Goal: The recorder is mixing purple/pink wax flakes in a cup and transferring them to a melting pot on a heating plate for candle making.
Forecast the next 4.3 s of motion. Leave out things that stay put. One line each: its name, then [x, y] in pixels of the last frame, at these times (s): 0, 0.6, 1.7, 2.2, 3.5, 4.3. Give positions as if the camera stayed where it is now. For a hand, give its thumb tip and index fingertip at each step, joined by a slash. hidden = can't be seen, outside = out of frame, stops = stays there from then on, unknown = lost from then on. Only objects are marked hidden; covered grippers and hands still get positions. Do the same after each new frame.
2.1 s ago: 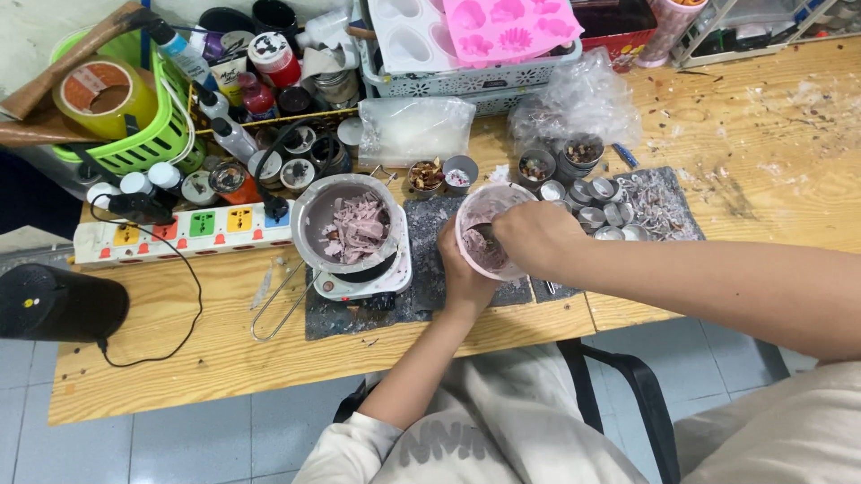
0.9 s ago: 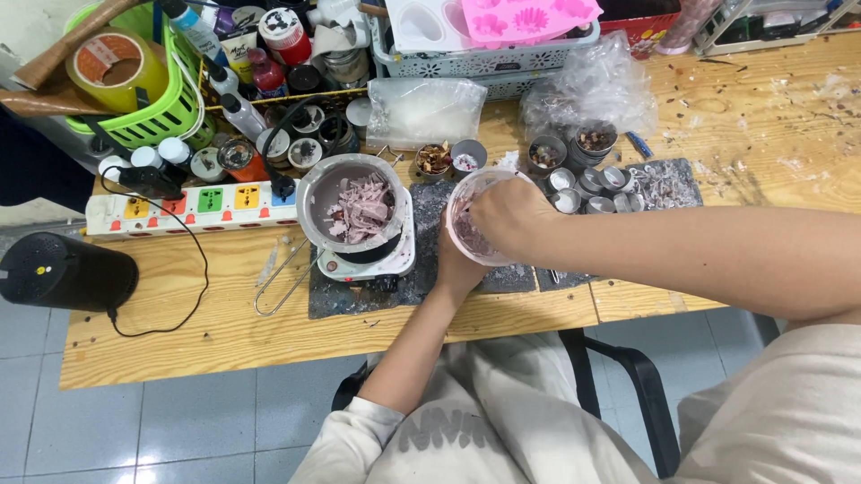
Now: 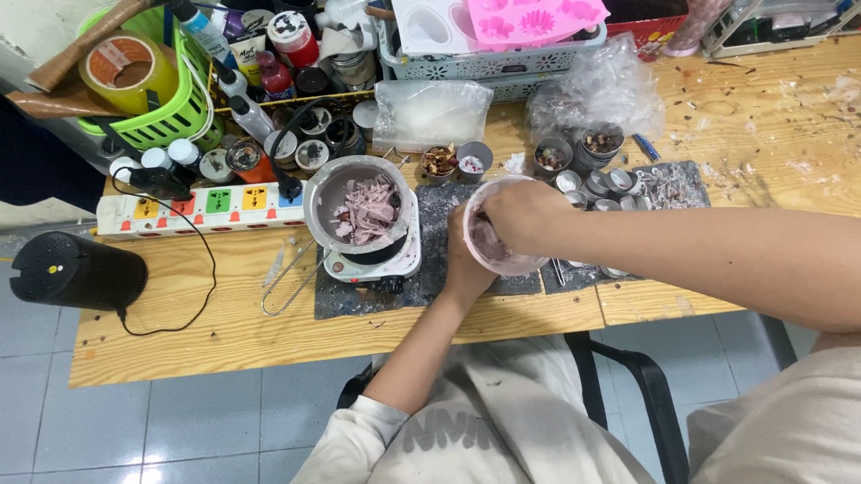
clear plastic cup with pink wax: [504, 226] [502, 216] [492, 207] [496, 215] stops
left hand: [527, 251]/[483, 198] [530, 248]/[480, 196] [513, 246]/[454, 198] [524, 252]/[468, 200] [513, 239]/[465, 203] [517, 235]/[479, 192]
right hand: [517, 230]/[516, 222] [512, 234]/[514, 221] [519, 217]/[525, 206] [508, 232]/[521, 221] [515, 227]/[518, 221] [516, 241]/[517, 232]

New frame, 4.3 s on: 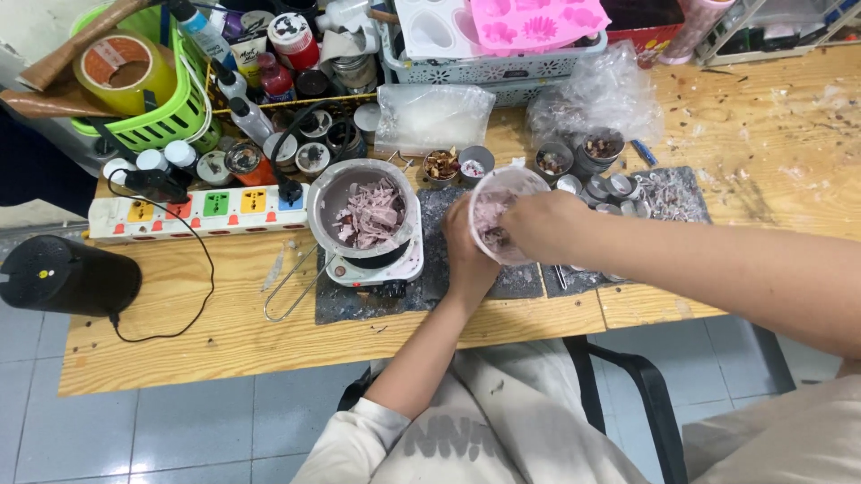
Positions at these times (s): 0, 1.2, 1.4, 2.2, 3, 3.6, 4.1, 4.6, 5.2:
clear plastic cup with pink wax: [509, 216] [525, 233] [522, 230] [487, 210] [493, 208] [554, 192] [393, 172] [311, 172] [319, 169]
metal spoon: hidden hidden hidden hidden [483, 223] [562, 171] [445, 151] hidden hidden
left hand: [523, 239]/[486, 195] [529, 253]/[501, 206] [523, 242]/[492, 199] [523, 245]/[455, 199] [525, 245]/[463, 198] [562, 249]/[514, 172] [397, 235]/[358, 132] [328, 203]/[345, 138] [305, 163]/[365, 152]
right hand: [523, 244]/[524, 235] [510, 254]/[509, 239] [543, 233]/[521, 215] [508, 217]/[512, 212] [505, 236]/[516, 222] [602, 171]/[630, 167] [483, 175]/[476, 150] [423, 192]/[388, 150] [420, 176]/[400, 144]

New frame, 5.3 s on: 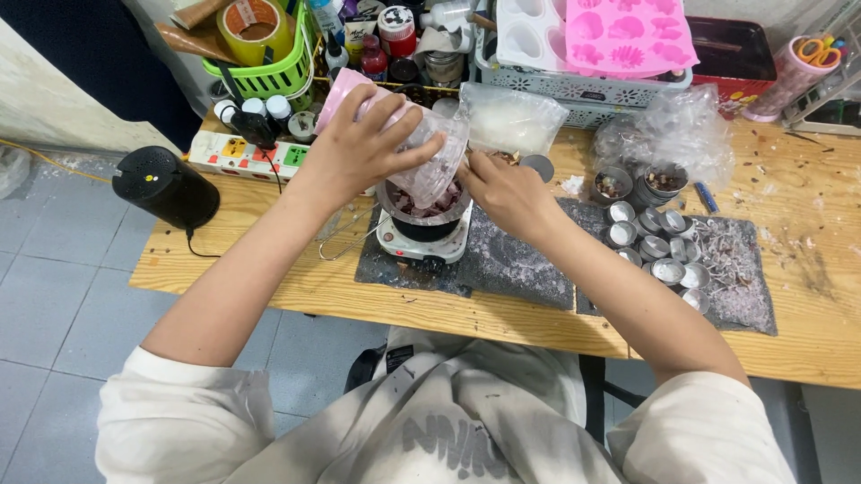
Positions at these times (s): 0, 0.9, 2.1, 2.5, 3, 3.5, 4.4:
clear plastic cup with pink wax: [402, 136] [402, 137] [380, 131] [364, 125] [402, 136] [537, 118] [544, 225]
metal spoon: hidden hidden [470, 162] [472, 155] [487, 143] [678, 123] hidden
left hand: [394, 133]/[444, 133] [393, 131]/[446, 129] [363, 131]/[418, 121] [357, 140]/[391, 102] [393, 184]/[376, 97] [548, 207]/[503, 70] [558, 271]/[492, 201]
right hand: [477, 186]/[459, 160] [486, 191]/[461, 161] [500, 200]/[479, 170] [509, 190]/[501, 169] [530, 187]/[518, 161] [686, 190]/[683, 164] [578, 260]/[597, 231]

